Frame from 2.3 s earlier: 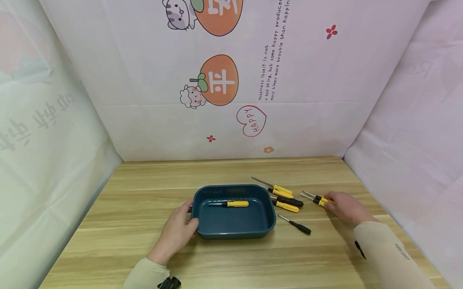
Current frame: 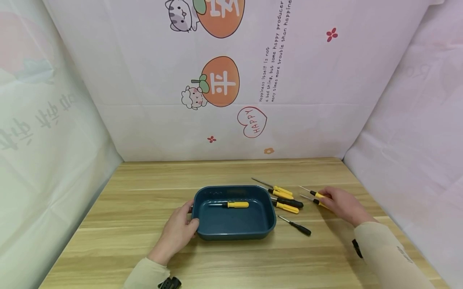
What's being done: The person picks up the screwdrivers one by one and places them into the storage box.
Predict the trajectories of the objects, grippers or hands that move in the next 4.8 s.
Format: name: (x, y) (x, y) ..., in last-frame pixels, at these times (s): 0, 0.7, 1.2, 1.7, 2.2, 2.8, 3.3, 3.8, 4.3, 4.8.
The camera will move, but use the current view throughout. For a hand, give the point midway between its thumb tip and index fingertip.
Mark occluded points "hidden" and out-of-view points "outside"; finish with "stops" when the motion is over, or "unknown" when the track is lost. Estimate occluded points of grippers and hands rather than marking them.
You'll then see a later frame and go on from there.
small yellow-handled screwdriver with black collar: (318, 195) (308, 189) (298, 186) (287, 185) (279, 186) (268, 188) (260, 190) (254, 192) (249, 194) (243, 197)
right hand: (324, 198) (313, 191) (303, 188) (293, 187) (286, 188) (275, 191) (267, 192) (262, 195) (257, 197) (251, 199)

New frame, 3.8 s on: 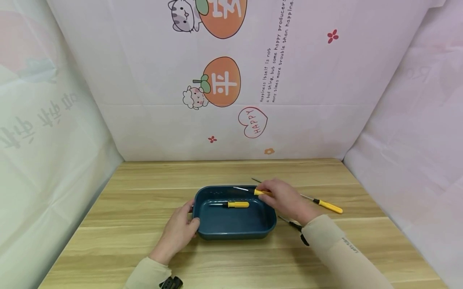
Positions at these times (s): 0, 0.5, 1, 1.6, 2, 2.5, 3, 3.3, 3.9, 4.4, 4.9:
small yellow-handled screwdriver with black collar: (255, 192) (250, 194) (244, 196) (240, 199) (237, 201) (235, 204) (232, 207) (230, 208) stops
right hand: (263, 195) (257, 197) (252, 199) (248, 202) (246, 204) (243, 206) (240, 208) (239, 210) stops

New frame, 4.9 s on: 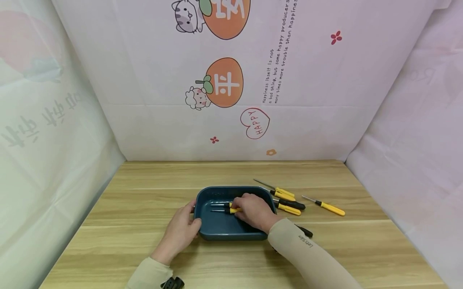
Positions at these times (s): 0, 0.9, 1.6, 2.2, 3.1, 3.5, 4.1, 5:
right hand: (238, 212) (239, 212) (239, 212) (238, 212) (236, 207) (236, 205) (236, 201) (240, 196)

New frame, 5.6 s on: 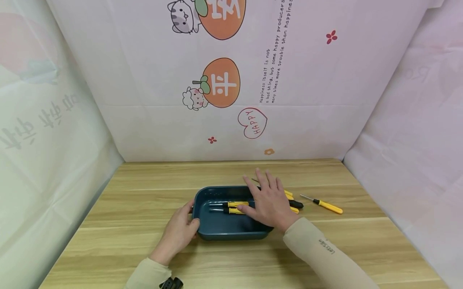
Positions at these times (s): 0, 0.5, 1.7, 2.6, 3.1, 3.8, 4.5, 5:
right hand: (246, 191) (254, 188) (274, 184) (291, 185) (300, 186) (311, 190) (318, 193) (320, 194)

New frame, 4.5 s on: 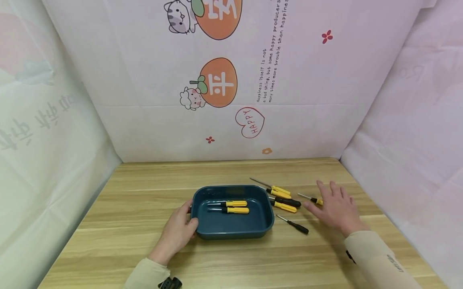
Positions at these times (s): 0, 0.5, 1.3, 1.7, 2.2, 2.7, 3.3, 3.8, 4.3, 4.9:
right hand: (316, 191) (318, 193) (319, 196) (320, 197) (321, 199) (323, 202) (324, 204) (325, 205) stops

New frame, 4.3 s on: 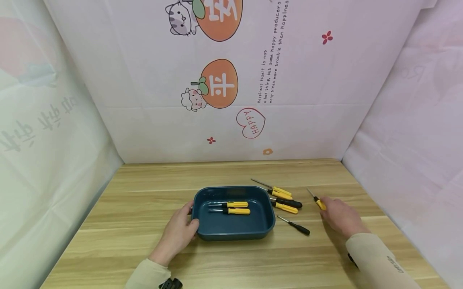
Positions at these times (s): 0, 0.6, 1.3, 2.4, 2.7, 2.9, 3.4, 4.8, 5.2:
small yellow-handled screwdriver with black collar: (319, 202) (318, 203) (318, 203) (306, 193) (301, 190) (297, 188) (288, 187) (260, 188) (256, 190)
right hand: (327, 207) (328, 209) (329, 209) (316, 199) (311, 196) (307, 195) (299, 192) (271, 192) (267, 194)

